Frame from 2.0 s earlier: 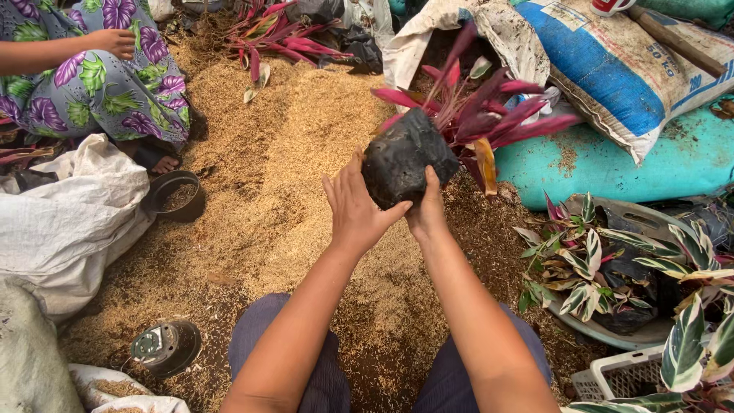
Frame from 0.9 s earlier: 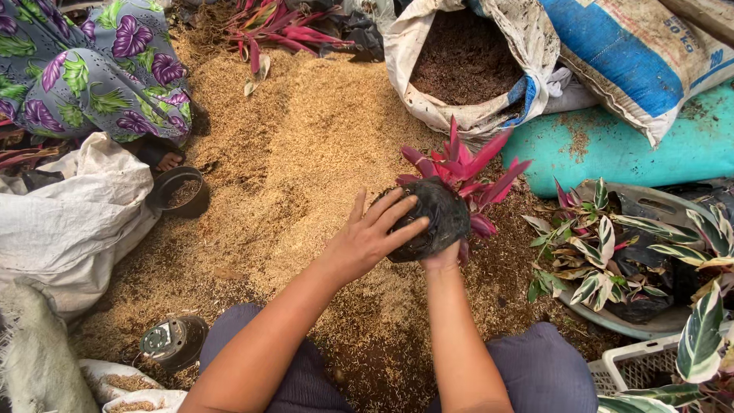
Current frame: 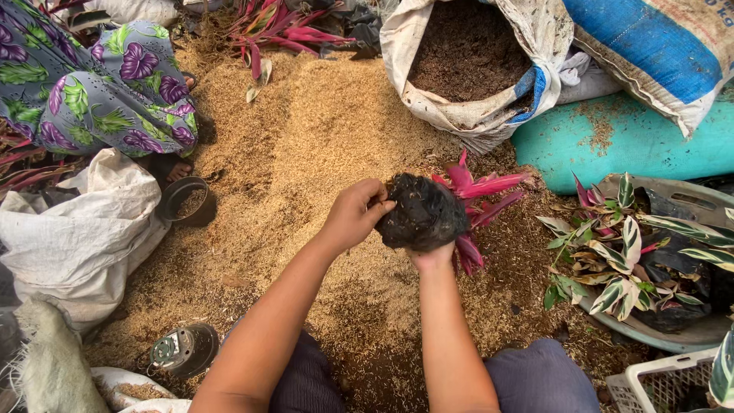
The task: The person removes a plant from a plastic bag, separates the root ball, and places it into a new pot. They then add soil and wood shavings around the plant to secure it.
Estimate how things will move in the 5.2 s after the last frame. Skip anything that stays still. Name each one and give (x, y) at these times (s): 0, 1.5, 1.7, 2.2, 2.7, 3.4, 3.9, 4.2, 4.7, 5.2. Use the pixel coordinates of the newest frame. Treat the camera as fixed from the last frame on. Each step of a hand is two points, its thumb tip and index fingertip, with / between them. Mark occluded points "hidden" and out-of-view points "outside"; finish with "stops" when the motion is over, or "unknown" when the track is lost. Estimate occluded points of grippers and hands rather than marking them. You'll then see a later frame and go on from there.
black plastic nursery bag: (422, 213) outside outside hidden hidden hidden hidden hidden hidden hidden
large pink and green leafed plant with roots: (468, 201) (226, 366) (226, 366) (226, 366) (226, 366) (394, 158) (380, 136) (346, 136) (352, 164) (347, 170)
left hand: (393, 206)/(378, 203) outside outside outside (303, 270)/(301, 252) (391, 210)/(374, 204) (390, 195)/(365, 179) (349, 204)/(331, 193) (361, 231)/(332, 233) (360, 236)/(335, 233)
right hand: (445, 203)/(424, 192) (431, 212)/(444, 229) (416, 221)/(430, 235) (438, 224)/(431, 239) (450, 250)/(447, 252) (443, 240)/(442, 238) (401, 201)/(426, 187) (409, 210)/(411, 200) (427, 190)/(429, 184) (456, 188)/(455, 179)

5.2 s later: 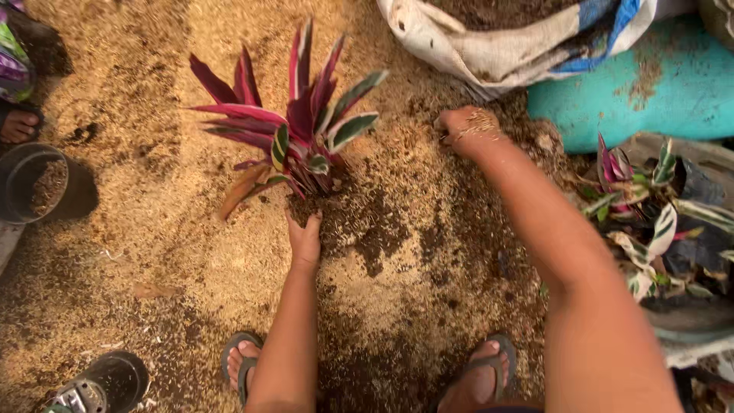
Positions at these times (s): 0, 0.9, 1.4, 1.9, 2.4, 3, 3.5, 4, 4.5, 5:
large pink and green leafed plant with roots: (298, 143) (310, 158) (298, 146) (301, 143) (249, 136) (295, 138) (424, 142) (342, 134) (360, 164) (343, 143)
left hand: (321, 211)/(287, 202) (299, 213)/(287, 209) (310, 194)/(278, 191) (321, 199)/(284, 185) (287, 187)/(250, 181) (320, 185)/(279, 171) (351, 161)/(320, 142) (362, 160)/(328, 147) (374, 176)/(368, 172) (349, 173)/(342, 176)
right hand: (448, 143)/(446, 129) (731, 164)/(730, 177) (344, 262)/(355, 228) (358, 224)/(373, 182) (337, 248)/(321, 241) (386, 192)/(399, 158) (382, 175)/(412, 123) (395, 188)/(416, 130) (388, 206)/(390, 171) (395, 213)/(394, 188)

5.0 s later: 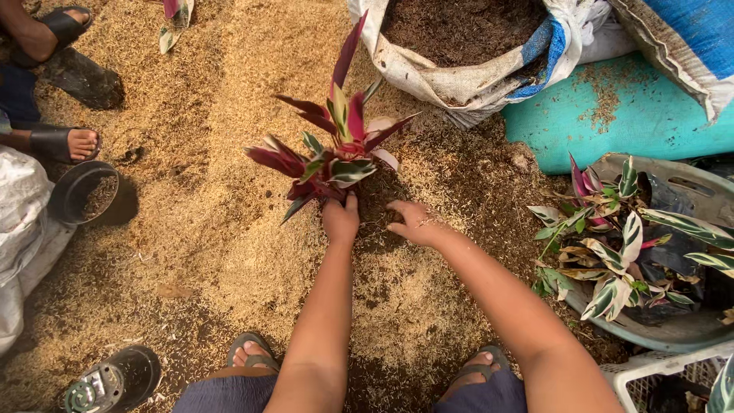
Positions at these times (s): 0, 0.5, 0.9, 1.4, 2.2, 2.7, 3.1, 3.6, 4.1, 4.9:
large pink and green leafed plant with roots: (338, 155) (330, 187) (358, 146) (359, 143) (362, 161) (336, 181) (315, 192) (335, 179) (356, 159) (366, 158)
left hand: (351, 193)/(346, 197) (334, 208)/(328, 197) (342, 176)/(345, 173) (342, 163)/(340, 156) (372, 194)/(354, 185) (360, 200)/(370, 199) (329, 201)/(343, 194) (348, 193)/(360, 189) (357, 187)/(352, 190) (350, 196)/(352, 210)
right hand: (391, 227)/(390, 206) (372, 209)/(373, 179) (381, 177)/(387, 163) (389, 170)/(390, 158) (407, 165)/(405, 159) (386, 199)/(378, 192) (414, 186)/(414, 178) (399, 191)/(398, 186) (416, 182)/(417, 178) (399, 184)/(408, 179)

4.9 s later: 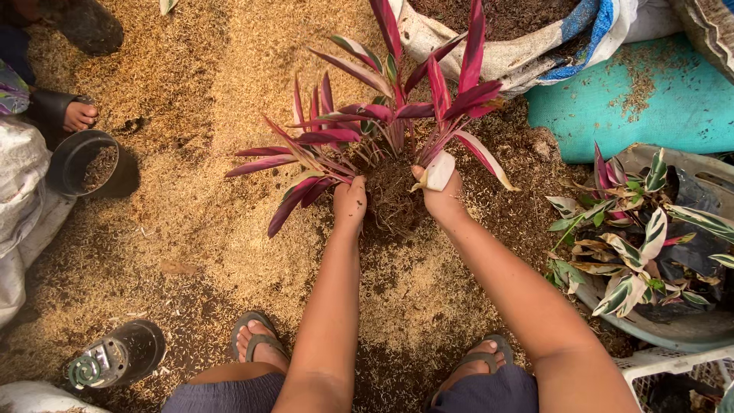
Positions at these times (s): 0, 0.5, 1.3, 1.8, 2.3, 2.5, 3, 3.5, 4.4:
large pink and green leafed plant with roots: (378, 138) (378, 145) (375, 155) (378, 149) (363, 154) (361, 158) (372, 146) (286, 151) (347, 130)
small pink plant division with white leaf: hidden hidden hidden hidden hidden hidden hidden (509, 175) (478, 164)
left hand: (360, 178)/(361, 192) (365, 179)/(364, 186) (347, 181)/(354, 185) (359, 181)/(360, 183) (369, 188)/(361, 196) (375, 193)/(368, 202) (367, 187)/(363, 189) (308, 183)/(307, 185) (346, 180)/(343, 192)
right hand: (413, 168)/(422, 163) (401, 179)/(415, 173) (406, 184)/(407, 184) (400, 181)/(403, 184) (382, 190)/(401, 177) (384, 193)/(403, 174) (396, 191)/(409, 184) (451, 202)/(456, 201) (485, 186)/(492, 169)

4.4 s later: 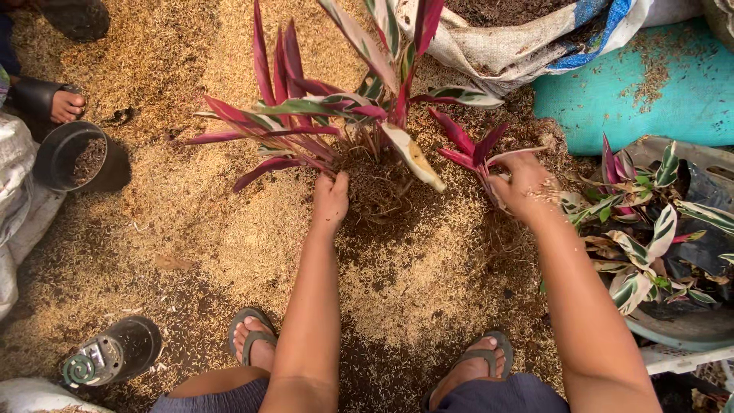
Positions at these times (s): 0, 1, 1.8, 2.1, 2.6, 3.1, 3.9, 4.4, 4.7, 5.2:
large pink and green leafed plant with roots: (344, 120) (387, 146) (401, 146) (403, 157) (540, 145) (547, 132) (383, 126) (385, 127) (391, 135) (459, 140)
bushy magenta plant division: hidden hidden hidden (258, 164) (235, 162) (341, 152) (355, 151) stops
left hand: (343, 173)/(341, 186) (364, 189)/(365, 185) (361, 178)/(364, 175) (308, 171)/(312, 164) (275, 171)/(278, 166) (349, 183)/(349, 181) (417, 177)/(413, 169) (408, 178)/(407, 163) (410, 184)/(414, 167) (407, 174)/(409, 159)
right hand: (488, 180)/(496, 162) (413, 199)/(409, 186) (408, 202)/(399, 200) (423, 211)/(422, 216) (506, 190)/(518, 172) (529, 195)/(527, 192) (436, 182)/(431, 176) (438, 199)/(437, 171) (433, 190)/(438, 164) (428, 181)/(433, 169)

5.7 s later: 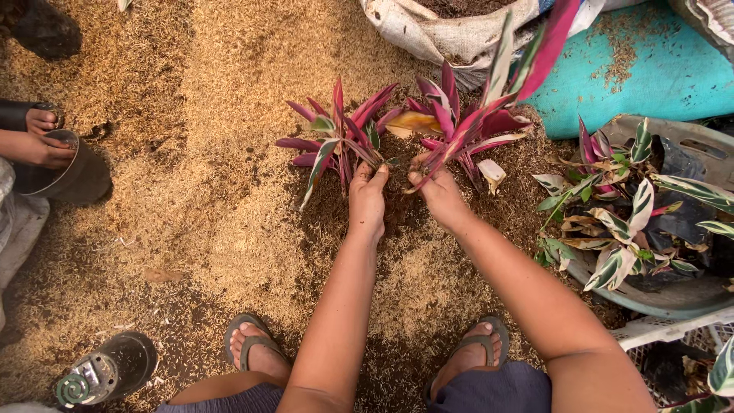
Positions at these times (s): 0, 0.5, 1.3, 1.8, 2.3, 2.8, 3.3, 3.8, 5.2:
large pink and green leafed plant with roots: (453, 135) (474, 142) (501, 167) (596, 174) (650, 204) (514, 129) (465, 116) (461, 121) (456, 144)
thin plant division with yellow-brown leaf: hidden hidden (392, 196) (261, 144) (414, 162) (415, 177) hidden hidden hidden
left hand: (385, 167)/(388, 161) (392, 171)/(395, 162) (416, 213)/(412, 200) (314, 162)/(317, 157) (459, 179)/(436, 169) (472, 207)/(469, 192) (428, 191)/(430, 186) (427, 191)/(426, 182) (430, 191)/(427, 190)
right hand: (410, 174)/(412, 165) (424, 181)/(423, 167) (420, 182)/(417, 169) (512, 164)/(511, 180) (561, 206)/(555, 211) (505, 197)/(496, 191) (472, 189)/(466, 185) (472, 190)/(467, 183) (484, 183)/(476, 182)

